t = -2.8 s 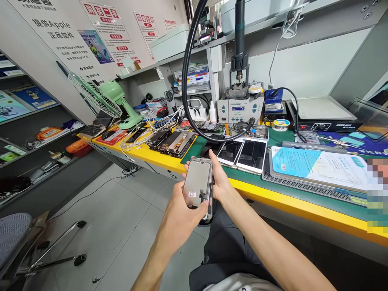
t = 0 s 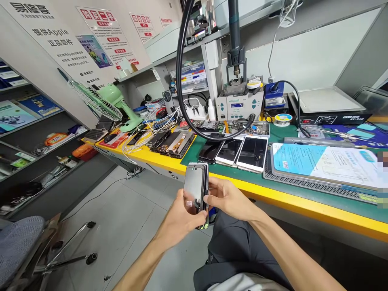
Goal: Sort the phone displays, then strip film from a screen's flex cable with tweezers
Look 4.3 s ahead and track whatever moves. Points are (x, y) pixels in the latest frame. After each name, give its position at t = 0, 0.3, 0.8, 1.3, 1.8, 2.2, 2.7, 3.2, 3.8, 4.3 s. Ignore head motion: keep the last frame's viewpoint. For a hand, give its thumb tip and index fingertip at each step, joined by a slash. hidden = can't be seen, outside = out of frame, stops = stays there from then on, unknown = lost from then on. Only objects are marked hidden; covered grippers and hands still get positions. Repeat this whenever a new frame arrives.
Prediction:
stack of grey-backed phone displays: (197, 189) (196, 189) (194, 189) (195, 190) (195, 189) (190, 186) (185, 164) (190, 155) (192, 149) (194, 149)
silver-backed phone display with white sticker: (194, 187) (193, 187) (191, 187) (193, 189) (195, 187) (190, 183) (185, 162) (190, 153) (192, 147) (194, 147)
right hand: (205, 199)/(194, 188) (203, 199)/(194, 183) (203, 189)/(193, 183) (201, 183)/(197, 183) (200, 184)/(199, 185) (198, 173)/(196, 173) (186, 154)/(186, 155) (190, 160)/(190, 161) (189, 155)/(188, 156) (188, 157)/(188, 157)

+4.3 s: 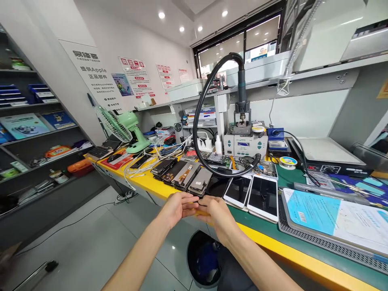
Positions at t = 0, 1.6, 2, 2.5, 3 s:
left hand: (193, 191)/(195, 193) (151, 166)/(151, 165) (148, 166)/(149, 166) (147, 167)/(149, 167) (153, 169)/(152, 167)
right hand: (197, 194)/(197, 193) (195, 203)/(198, 197) (195, 200)/(197, 196) stops

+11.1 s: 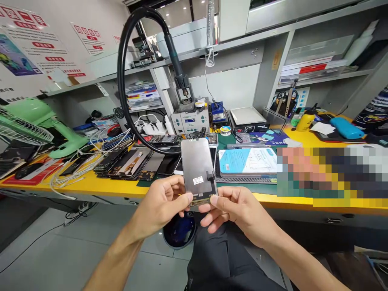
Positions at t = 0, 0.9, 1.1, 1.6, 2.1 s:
silver-backed phone display with white sticker: (198, 170) (220, 166) (225, 156) (239, 128) (215, 128)
left hand: (197, 195)/(193, 199) (224, 187)/(222, 190) (229, 177)/(226, 180) (238, 123)/(249, 123) (216, 120)/(221, 116)
right hand: (209, 196)/(204, 208) (234, 188)/(225, 196) (239, 176)/(233, 187) (247, 140)/(246, 150) (240, 196)/(229, 192)

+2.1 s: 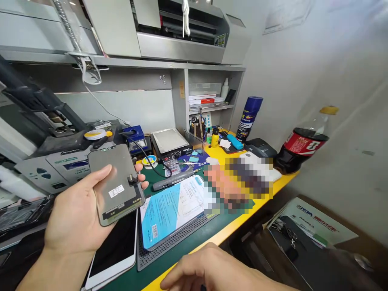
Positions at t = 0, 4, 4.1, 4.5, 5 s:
pair of black copper-backed phone screens: (226, 184) (233, 189) (232, 190) (234, 199) (248, 200)
scrap of clear plastic film: hidden (191, 184) (192, 187) (188, 181) (192, 152)
right hand: outside (242, 199)/(228, 205) (244, 198)/(229, 205) (248, 203)/(231, 214) (278, 208)/(245, 208)

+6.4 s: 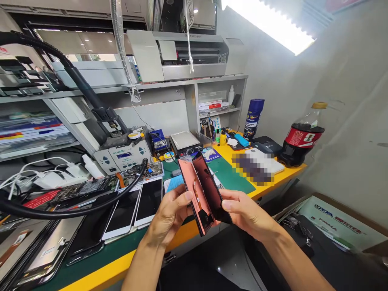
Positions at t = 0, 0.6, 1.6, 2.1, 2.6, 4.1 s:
pair of black copper-backed phone screens: (203, 192) (198, 200) (204, 209) (201, 216) (194, 218) (199, 217)
left hand: (195, 191)/(201, 182) (201, 200)/(200, 186) (209, 208)/(202, 196) (196, 220)/(197, 205) (187, 222)/(190, 209) (192, 220)/(190, 205)
right hand: (220, 203)/(203, 194) (204, 220)/(198, 200) (210, 228)/(199, 211) (209, 226)/(198, 220) (204, 233)/(190, 225) (213, 232)/(190, 231)

